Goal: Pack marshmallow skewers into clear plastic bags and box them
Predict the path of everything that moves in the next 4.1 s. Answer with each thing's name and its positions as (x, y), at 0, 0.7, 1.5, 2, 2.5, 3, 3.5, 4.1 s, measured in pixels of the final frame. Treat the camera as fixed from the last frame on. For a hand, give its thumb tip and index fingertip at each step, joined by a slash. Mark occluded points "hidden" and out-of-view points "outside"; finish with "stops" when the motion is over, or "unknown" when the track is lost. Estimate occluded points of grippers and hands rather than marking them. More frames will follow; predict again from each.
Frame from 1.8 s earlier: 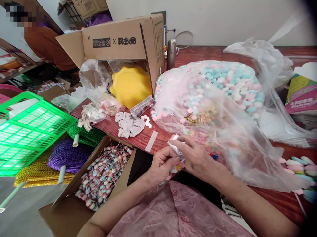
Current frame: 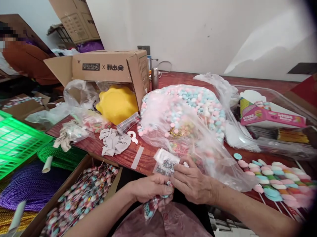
pastel marshmallow skewer: (158, 201) (153, 180) (149, 163) (175, 156) (161, 173) (159, 173) (161, 173) (161, 188)
clear printed plastic bag: (156, 203) (152, 182) (149, 164) (174, 157) (161, 174) (158, 175) (160, 175) (159, 191)
gold twist tie: hidden hidden (174, 134) (172, 145) (169, 161) (163, 160) (165, 162) (171, 175)
left hand: (174, 190)/(167, 197) (158, 163)/(161, 161) (155, 149)/(156, 154) (180, 146)/(179, 147) (164, 162)/(165, 164) (164, 163)/(167, 168) (165, 164)/(164, 174) (174, 184)/(170, 189)
right hand: (177, 182)/(172, 185) (167, 160)/(171, 164) (178, 128)/(179, 131) unknown

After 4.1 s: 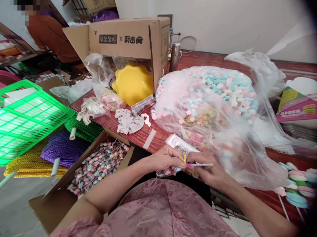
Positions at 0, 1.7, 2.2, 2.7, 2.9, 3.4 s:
pastel marshmallow skewer: (174, 169) (173, 155) (144, 162) hidden hidden hidden
clear printed plastic bag: (171, 170) (173, 155) (144, 162) hidden hidden hidden
left hand: (188, 167)/(183, 171) (179, 166)/(184, 150) (141, 161)/(145, 158) (139, 153)/(144, 145) (181, 165)/(185, 163) (187, 156)/(188, 153)
right hand: (188, 164)/(187, 171) (179, 157)/(176, 155) unknown

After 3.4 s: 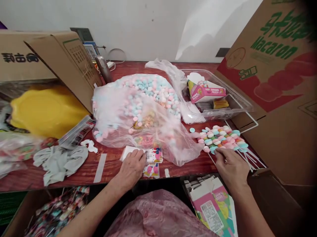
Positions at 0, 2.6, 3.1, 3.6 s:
clear printed plastic bag: (146, 155) (139, 158) (135, 158) (133, 160)
left hand: (144, 163)/(145, 159) (146, 164)/(146, 167) (139, 167)/(147, 162) (132, 166)/(136, 166)

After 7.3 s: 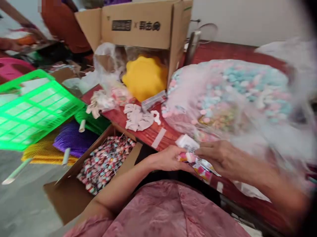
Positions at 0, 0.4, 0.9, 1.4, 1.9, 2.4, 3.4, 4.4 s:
pink marshmallow skewer: (191, 158) (196, 160) (194, 170) (185, 172) (185, 168) (182, 176) (177, 149) (194, 157)
clear printed plastic bag: (197, 162) (208, 165) (195, 170) (187, 171) (185, 168) (181, 176) (176, 150) (194, 158)
gold twist tie: hidden hidden hidden hidden hidden hidden (207, 124) (198, 147)
left hand: (196, 174)/(195, 166) (197, 181)/(192, 168) (210, 187)/(205, 173) (199, 160)/(191, 169) (197, 155)/(189, 166) (202, 168)/(187, 174) (186, 141)/(183, 148) (199, 146)/(195, 155)

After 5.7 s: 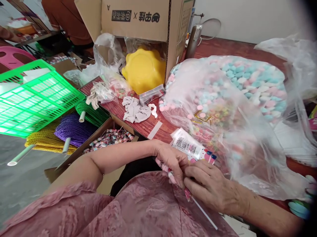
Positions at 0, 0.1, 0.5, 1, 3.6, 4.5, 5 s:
pink marshmallow skewer: (174, 178) (173, 175) (192, 136) (158, 145) hidden hidden hidden
clear printed plastic bag: (172, 176) (171, 172) (191, 137) (160, 143) hidden hidden hidden
blue and green marshmallow skewer: hidden hidden hidden hidden (239, 168) (218, 160) (207, 156)
clear printed plastic bag: (193, 148) (193, 148) (193, 148) (193, 148) (199, 143) (198, 146) (199, 153)
left hand: (185, 193)/(176, 182) (182, 184)/(174, 171) (196, 146)/(195, 148) (161, 160)/(170, 139) (194, 148)/(187, 146) (194, 149)/(186, 148) (193, 148)/(196, 144)
right hand: (191, 185)/(186, 186) (188, 180)/(186, 183) (197, 133)/(193, 140) (164, 154)/(159, 160) (273, 200)/(269, 194) unknown

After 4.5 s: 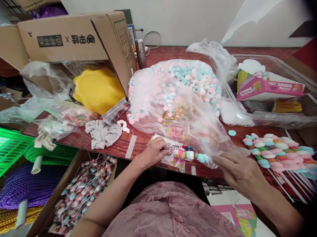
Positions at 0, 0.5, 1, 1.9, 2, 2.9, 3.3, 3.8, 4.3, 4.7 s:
blue and green marshmallow skewer: (191, 154) (182, 154) (174, 155) (150, 171) (146, 172) (142, 178) (154, 146) (147, 150) (158, 150) (158, 152)
clear printed plastic bag: (173, 147) (176, 153) (175, 155) (153, 169) (149, 168) (142, 179) (154, 148) (147, 152) (158, 153) (159, 154)
gold twist tie: hidden hidden hidden hidden hidden hidden hidden (164, 120) (154, 138) (155, 140)
left hand: (172, 151)/(165, 153) (170, 151)/(172, 146) (181, 161)/(173, 157) (166, 160)/(161, 168) (161, 158)/(157, 166) (160, 166)/(155, 175) (154, 148)/(153, 157) (153, 138)/(157, 142) (159, 143)/(161, 150) (158, 144)/(158, 154)

